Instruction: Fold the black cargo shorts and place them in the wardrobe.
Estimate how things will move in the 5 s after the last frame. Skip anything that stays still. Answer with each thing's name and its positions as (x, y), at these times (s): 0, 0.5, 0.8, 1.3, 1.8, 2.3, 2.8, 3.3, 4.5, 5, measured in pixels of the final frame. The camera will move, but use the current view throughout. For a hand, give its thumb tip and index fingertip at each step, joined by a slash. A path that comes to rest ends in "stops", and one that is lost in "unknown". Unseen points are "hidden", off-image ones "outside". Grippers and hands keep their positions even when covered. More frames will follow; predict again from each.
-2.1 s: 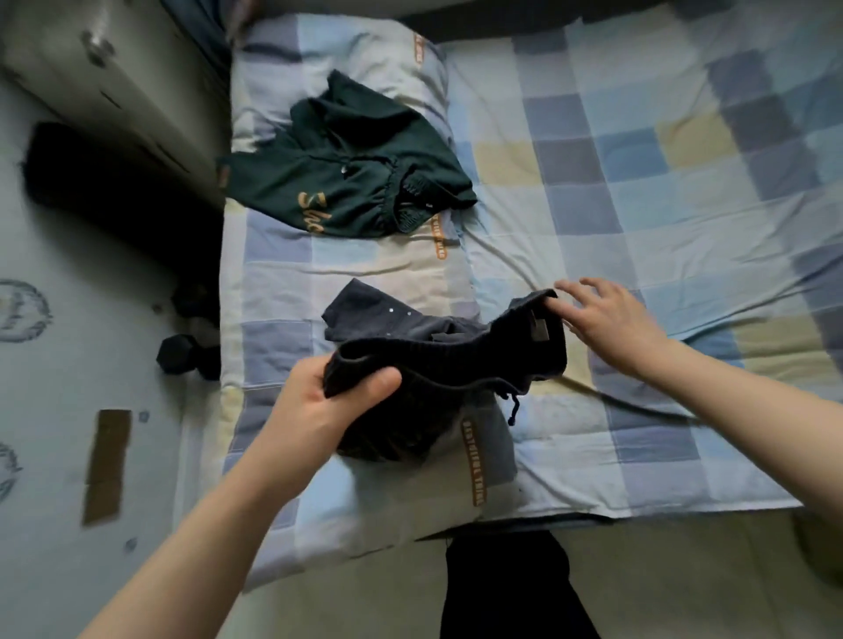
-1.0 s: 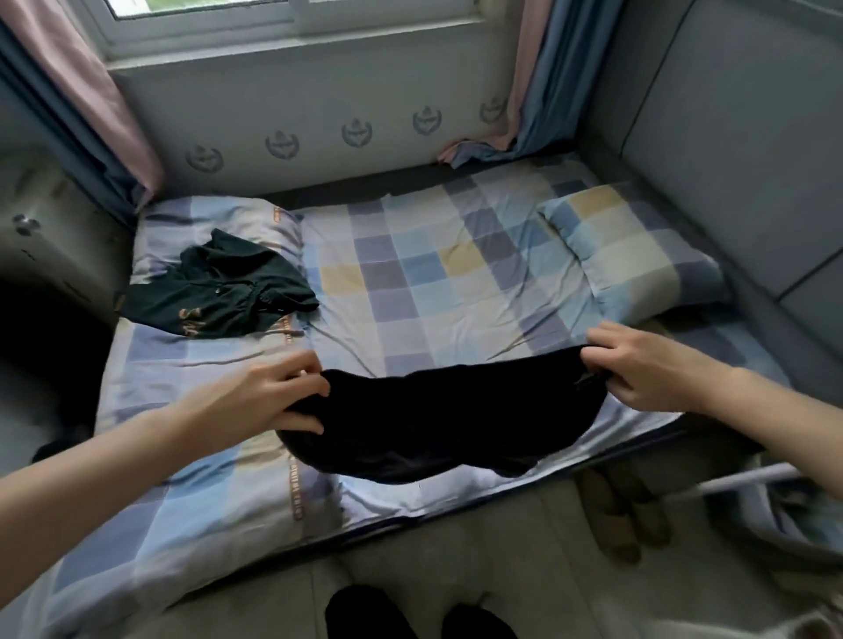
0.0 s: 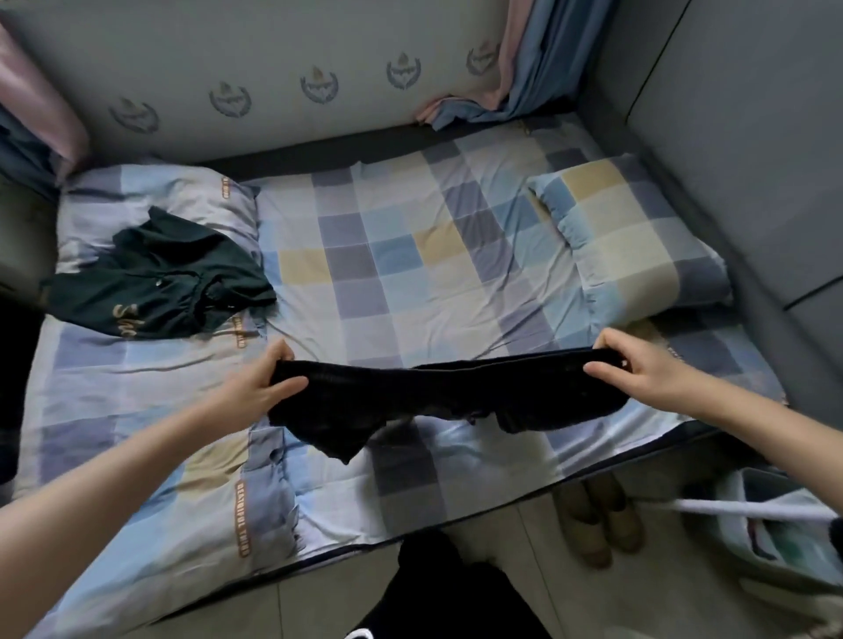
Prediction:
black cargo shorts: (441, 393) (466, 429) (451, 399) (435, 416) (410, 361) (408, 364) (418, 364) (415, 368) (381, 379) (366, 385)
left hand: (302, 378)/(288, 373) (300, 473)/(323, 427) (336, 363)/(333, 343) (335, 360)/(341, 360) (361, 338)/(350, 329) (418, 451)/(388, 422) (464, 429)/(453, 435) (448, 453)/(447, 450) (392, 423)/(392, 420) (321, 456)/(321, 461)
right hand: (585, 369)/(601, 369) (603, 372)/(596, 380) (513, 306)/(509, 308) (480, 327)/(479, 330) (484, 305)/(481, 308) (508, 387)/(508, 389) (532, 376)/(537, 381) (547, 396)/(546, 397) (410, 296)/(417, 296) (327, 307)/(331, 309)

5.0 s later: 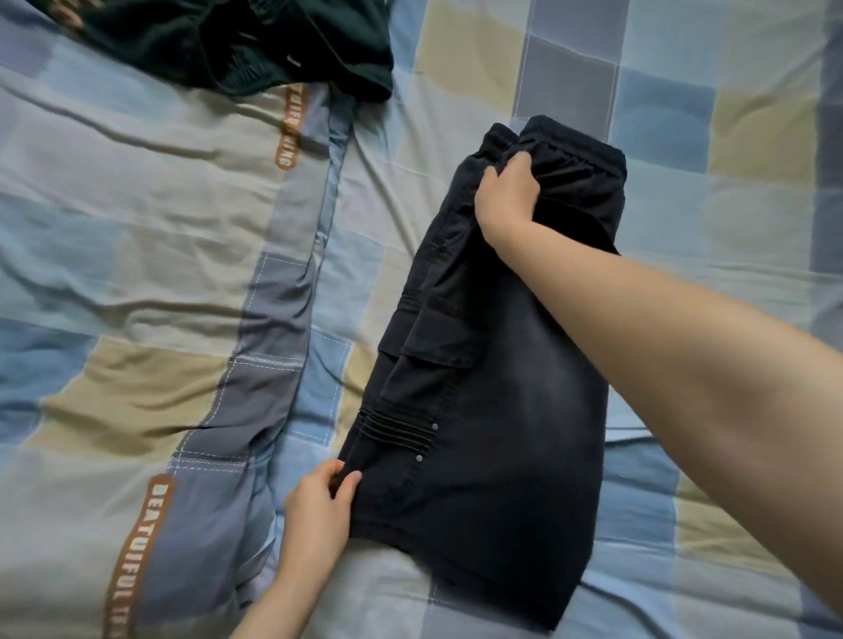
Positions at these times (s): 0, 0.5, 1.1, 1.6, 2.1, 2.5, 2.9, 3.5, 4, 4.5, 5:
black cargo shorts: (494, 369) (477, 357) (485, 349) (517, 380) (532, 404) (522, 388) (517, 386) (495, 375) (496, 378) (502, 370) (526, 299)
left hand: (354, 472)/(350, 484) (349, 468)/(329, 469) (351, 448)/(353, 451) (371, 527)/(375, 527) (398, 560)/(402, 547) (421, 568)/(413, 498) (658, 549)/(600, 485) (516, 558)/(506, 571) (411, 505)/(431, 488) (384, 442)/(433, 442) (435, 369)/(411, 336)
right hand: (497, 165)/(503, 174) (525, 251)/(517, 246) (587, 429)/(558, 455) (666, 483)/(665, 469) (621, 638)/(585, 597) (661, 580)/(662, 595) (629, 454)/(627, 449) (549, 435)/(548, 443) (581, 493)/(533, 469) (575, 501)/(512, 473) (594, 386)/(571, 392)

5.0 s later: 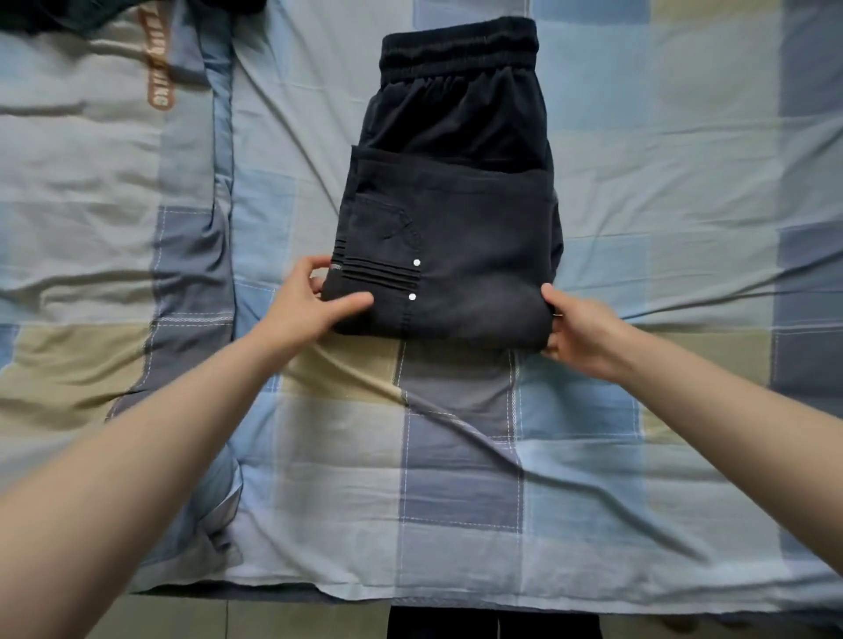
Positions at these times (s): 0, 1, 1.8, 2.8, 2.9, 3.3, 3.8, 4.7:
black cargo shorts: (448, 204) (451, 294) (480, 417) (461, 390) (462, 397) (647, 531) hidden hidden
left hand: (363, 297)/(339, 269) (325, 379)/(380, 352) (387, 454)/(390, 455) (404, 426)/(402, 420) (402, 436)/(394, 426) (460, 556)/(420, 550) unknown
right hand: (537, 286)/(515, 298) (567, 348)/(505, 341) (574, 449)/(568, 456) (529, 354)/(545, 321) (539, 368)/(552, 335) (842, 459)/(812, 404) unknown

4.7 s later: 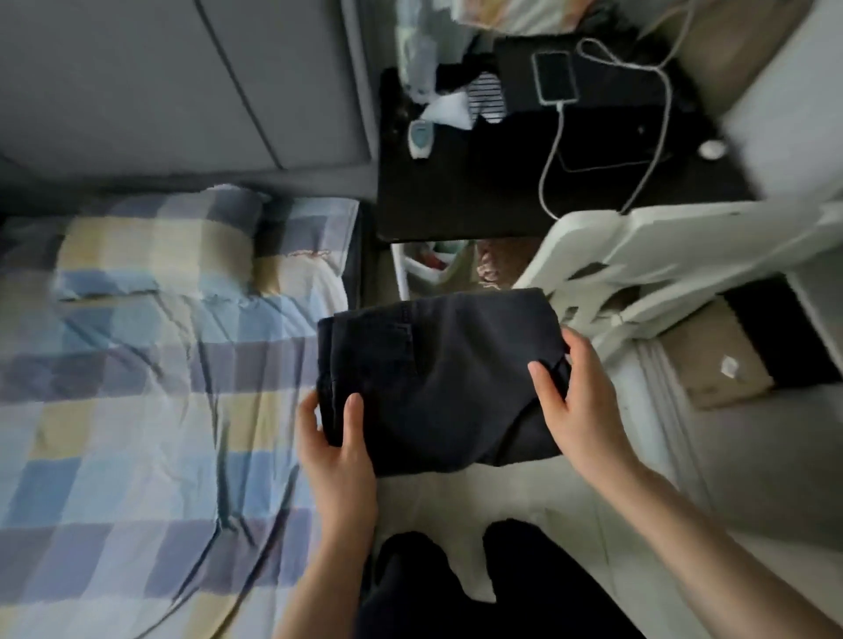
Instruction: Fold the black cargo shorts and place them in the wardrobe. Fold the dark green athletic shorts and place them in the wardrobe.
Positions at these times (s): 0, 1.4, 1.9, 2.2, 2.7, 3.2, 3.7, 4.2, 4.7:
black cargo shorts: (441, 382) outside outside outside outside outside outside hidden hidden
left hand: (352, 396)/(335, 384) outside outside outside outside outside (804, 531)/(817, 502) outside outside
right hand: (534, 361)/(554, 326) outside outside outside outside outside outside outside outside

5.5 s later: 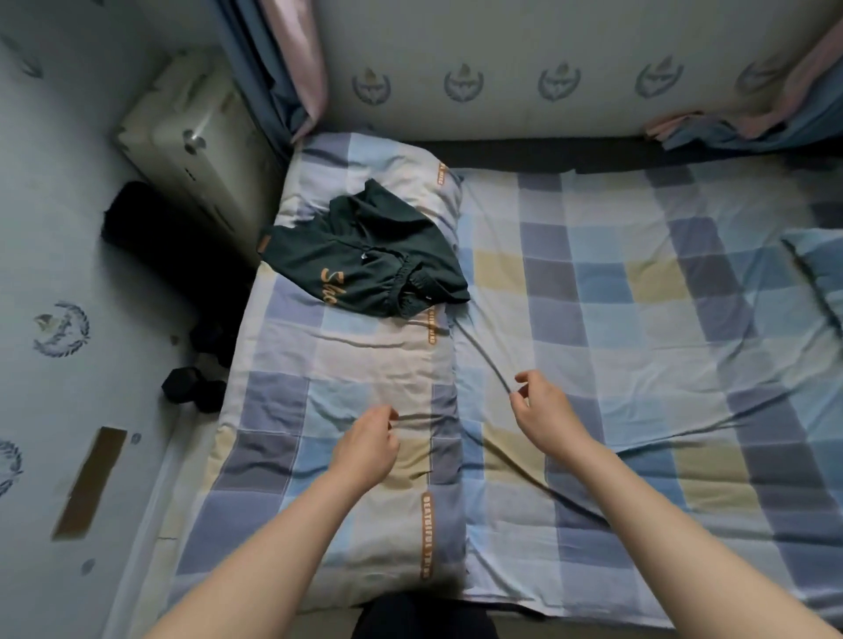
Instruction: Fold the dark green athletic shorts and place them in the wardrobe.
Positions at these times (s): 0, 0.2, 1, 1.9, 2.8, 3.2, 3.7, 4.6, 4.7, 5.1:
dark green athletic shorts: (369, 257) (369, 257) (371, 258) (361, 311) (431, 479) (465, 513) outside outside outside outside
left hand: (389, 432)/(394, 418) (391, 364)/(394, 353) (399, 304)/(394, 299) (347, 363)/(350, 353) (323, 380)/(350, 392) (329, 384)/(359, 384) (553, 542)/outside outside/(770, 554) outside/(792, 516) (762, 410)/(798, 424)
right hand: (516, 391)/(518, 380) (498, 350)/(502, 344) (431, 306)/(444, 287) (408, 387)/(379, 371) (574, 533)/(579, 515) (697, 607)/(720, 588) outside outside outside outside

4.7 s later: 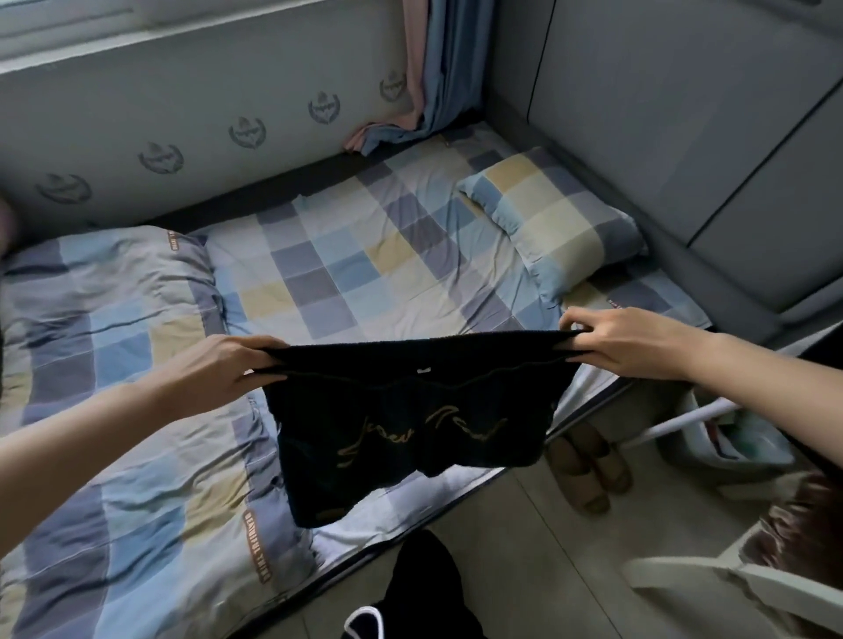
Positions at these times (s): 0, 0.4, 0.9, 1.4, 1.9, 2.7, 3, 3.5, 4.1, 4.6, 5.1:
dark green athletic shorts: (419, 411) (407, 330) (440, 298) (455, 318) (459, 361) (416, 400) (402, 376) (404, 387) (407, 378) (397, 377) (390, 383)
left hand: (287, 372)/(286, 367) (275, 317)/(298, 315) (306, 289)/(306, 246) (345, 362)/(333, 343) (344, 373)/(352, 363) (332, 366)/(331, 367) (307, 331)/(308, 328) (403, 387)/(397, 365) (452, 387)/(446, 383) (458, 376)/(461, 375) (444, 382)/(449, 384)
right hand: (571, 358)/(567, 352) (542, 294)/(533, 298) (531, 241)/(539, 230) (533, 251)/(528, 253) (517, 270)/(509, 280) (439, 303)/(441, 307) (420, 276)/(421, 278) (474, 330)/(480, 332) (505, 358)/(507, 354) (458, 350)/(458, 355) (426, 314)/(431, 311)

